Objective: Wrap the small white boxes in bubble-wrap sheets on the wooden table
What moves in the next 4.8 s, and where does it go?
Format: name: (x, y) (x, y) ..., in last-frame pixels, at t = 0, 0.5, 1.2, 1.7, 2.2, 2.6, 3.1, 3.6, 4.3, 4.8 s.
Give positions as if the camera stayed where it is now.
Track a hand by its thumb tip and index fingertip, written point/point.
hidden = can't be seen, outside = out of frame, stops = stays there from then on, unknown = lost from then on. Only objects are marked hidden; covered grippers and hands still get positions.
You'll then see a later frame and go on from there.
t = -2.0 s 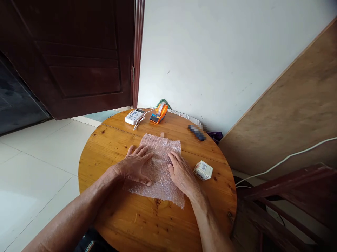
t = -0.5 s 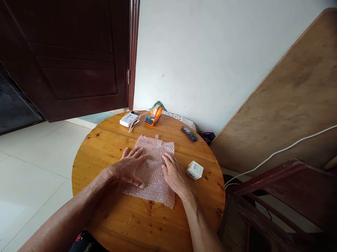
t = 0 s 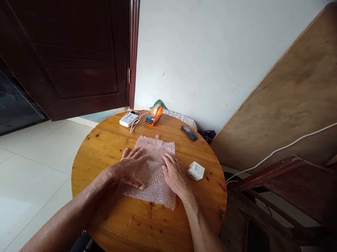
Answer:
small white box: (196, 171) (196, 171) (192, 165) (165, 161) (131, 170) (157, 165) (155, 165) stops
left hand: (145, 190)/(149, 156) (166, 222)/(170, 185) (163, 232)/(167, 190) (164, 233)/(168, 188) (163, 232)/(169, 190) (162, 231)/(164, 198) (142, 187)/(146, 163) (142, 188)/(145, 162) (141, 192)/(146, 169) (139, 189)/(141, 195)
right hand: (165, 166)/(160, 156) (167, 165)/(161, 154) (188, 171)/(189, 162) (166, 167)/(165, 160) (130, 180)/(131, 164) (156, 170)/(157, 158) (156, 172)/(156, 160) (156, 172)/(154, 158) (156, 172)/(154, 157) (159, 168)/(159, 153)

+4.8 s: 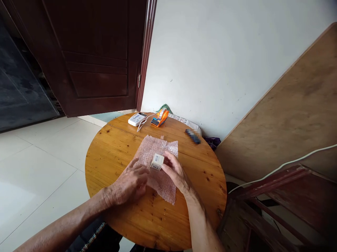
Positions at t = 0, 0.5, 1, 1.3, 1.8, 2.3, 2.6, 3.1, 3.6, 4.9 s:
pink bubble-wrap sheet: (156, 168) (162, 156) (161, 156) (161, 158) (160, 158) (160, 153) (153, 153) (151, 152) (159, 151) (166, 161)
left hand: (143, 180)/(145, 185) (153, 153)/(154, 155) (158, 157)/(157, 156) (155, 160)/(156, 159) (154, 160)/(154, 159) (154, 158)/(152, 155) (137, 155)/(141, 149) (141, 157)/(138, 158) (153, 165)/(158, 164) (158, 168)/(159, 166)
right hand: (163, 164)/(164, 151) (166, 162)/(167, 157) (167, 160)/(168, 164) (165, 163)/(168, 166) (172, 160)/(174, 163) (155, 166)/(154, 163) (152, 167)/(150, 160) (149, 166)/(150, 162) (159, 169)/(155, 157) (169, 156)/(172, 165)

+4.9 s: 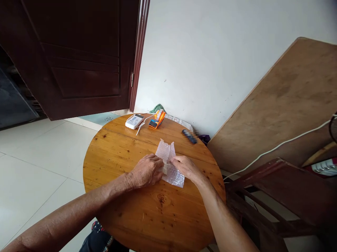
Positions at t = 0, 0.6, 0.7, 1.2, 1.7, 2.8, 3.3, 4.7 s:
pink bubble-wrap sheet: (168, 164) (169, 163) (169, 162) (166, 158) (163, 157) (163, 160) (164, 160) (170, 163)
left hand: (162, 173)/(162, 171) (162, 173)/(160, 173) (161, 174)/(160, 173) (161, 174)/(163, 172) (160, 169)/(162, 163) (160, 170)/(161, 165) (155, 175)/(159, 168) (160, 172)/(165, 175)
right hand: (171, 159)/(175, 168) (171, 170)/(173, 171) (170, 169)/(172, 165) (166, 160)/(170, 151) (164, 172)/(166, 151) (170, 174)/(169, 159) (170, 177)/(171, 167) (186, 182)/(185, 176)

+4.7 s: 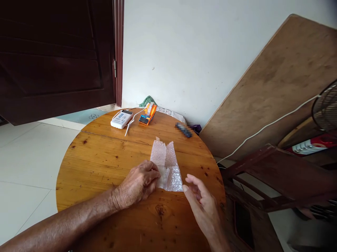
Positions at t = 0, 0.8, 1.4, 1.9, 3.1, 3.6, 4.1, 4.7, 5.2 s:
pink bubble-wrap sheet: (166, 167) (159, 159) (159, 157) (160, 162) (159, 158) (160, 158) (162, 167) (159, 184) (155, 175)
left hand: (156, 179)/(161, 182) (160, 180)/(164, 178) (158, 175)/(157, 171) (156, 177)/(161, 166) (159, 180)/(167, 171) (159, 175)/(165, 172) (158, 174)/(156, 164) (151, 188)/(157, 177) (155, 170)/(148, 171)
right hand: (184, 185)/(183, 177) (165, 173)/(160, 174) (163, 181)/(155, 172) (173, 169)/(168, 168) (159, 153)/(159, 151) (159, 153)/(159, 152) (165, 167)/(164, 170) (162, 188)/(158, 177) (158, 171)/(155, 169)

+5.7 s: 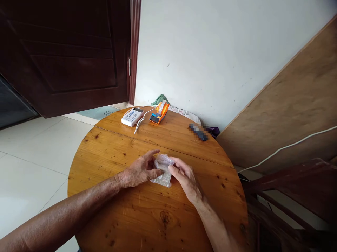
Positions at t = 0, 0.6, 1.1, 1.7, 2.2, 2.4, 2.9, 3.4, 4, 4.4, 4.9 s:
left hand: (165, 173)/(161, 152) (166, 174)/(162, 154) (164, 172)/(164, 155) (162, 167)/(163, 153) (163, 165)/(164, 158) (162, 164)/(163, 158) (163, 168)/(161, 152) (161, 164)/(162, 160) (164, 169)/(163, 166) stops
right hand: (169, 164)/(164, 160) (168, 164)/(168, 173) (167, 162)/(167, 167) (170, 161)/(168, 164) (171, 168)/(164, 168) (171, 173)/(165, 172) (171, 176)/(165, 170) (169, 171)/(164, 164) (167, 173)/(161, 165) stops

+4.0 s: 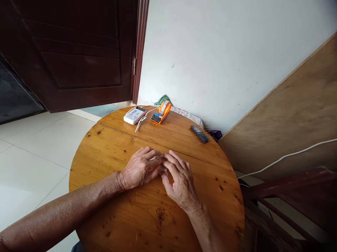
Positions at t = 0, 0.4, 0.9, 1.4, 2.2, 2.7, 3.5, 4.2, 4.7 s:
pink bubble-wrap sheet: (164, 167) (164, 167) (164, 165) (158, 164) (160, 163) (160, 164) (160, 164) (160, 172) (157, 171)
left hand: (163, 167)/(163, 164) (163, 166)/(164, 164) (161, 165)/(165, 164) (151, 153)/(155, 152) (151, 159)/(156, 148) (154, 163)/(158, 146) (157, 166)/(160, 148) (162, 163)/(165, 151) (159, 159)/(153, 162)
right hand: (167, 171)/(161, 164) (166, 171)/(160, 162) (166, 172)/(161, 163) (169, 170)/(170, 157) (174, 172)/(164, 167) (177, 168)/(171, 154) (180, 167)/(174, 158) (184, 164)/(181, 148) (187, 159)/(188, 153)

